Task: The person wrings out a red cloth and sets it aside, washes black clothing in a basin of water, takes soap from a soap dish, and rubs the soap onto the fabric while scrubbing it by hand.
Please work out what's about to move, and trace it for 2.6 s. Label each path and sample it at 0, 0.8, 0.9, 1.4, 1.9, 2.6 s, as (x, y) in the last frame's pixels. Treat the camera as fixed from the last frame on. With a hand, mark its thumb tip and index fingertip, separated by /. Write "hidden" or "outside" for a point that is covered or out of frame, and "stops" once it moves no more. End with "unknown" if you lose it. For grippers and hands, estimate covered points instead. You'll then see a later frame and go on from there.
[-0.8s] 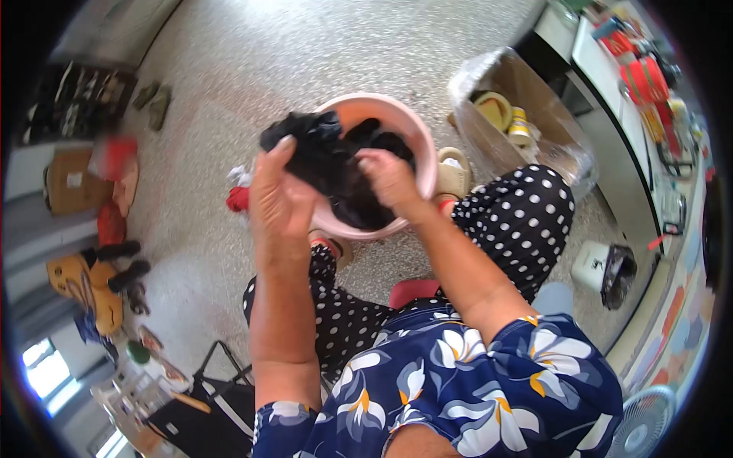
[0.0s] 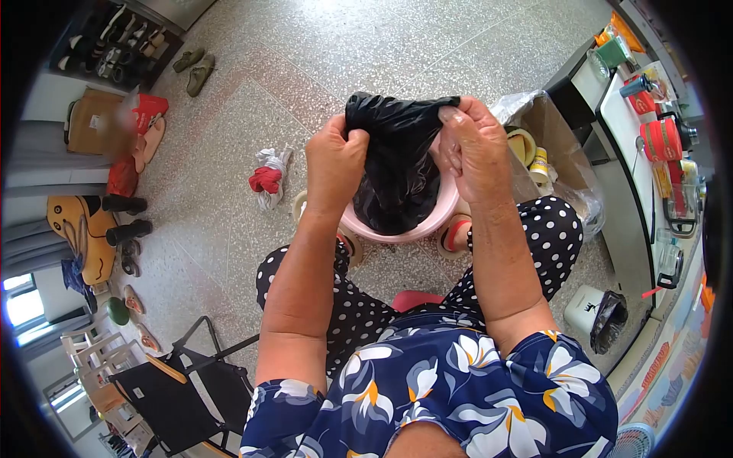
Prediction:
wet black garment: (399, 155) (396, 185) (405, 182) (415, 147) (407, 142) (371, 144)
left hand: (353, 129)/(359, 126) (382, 152)/(391, 131) (398, 146)/(405, 130) (392, 139)/(410, 130) (381, 128)/(401, 116) (347, 105)/(363, 88)
right hand: (449, 109)/(448, 113) (388, 119)/(387, 119) (403, 113)/(404, 119) (402, 164)/(410, 154) (376, 177)/(380, 171) (425, 145)/(429, 145)

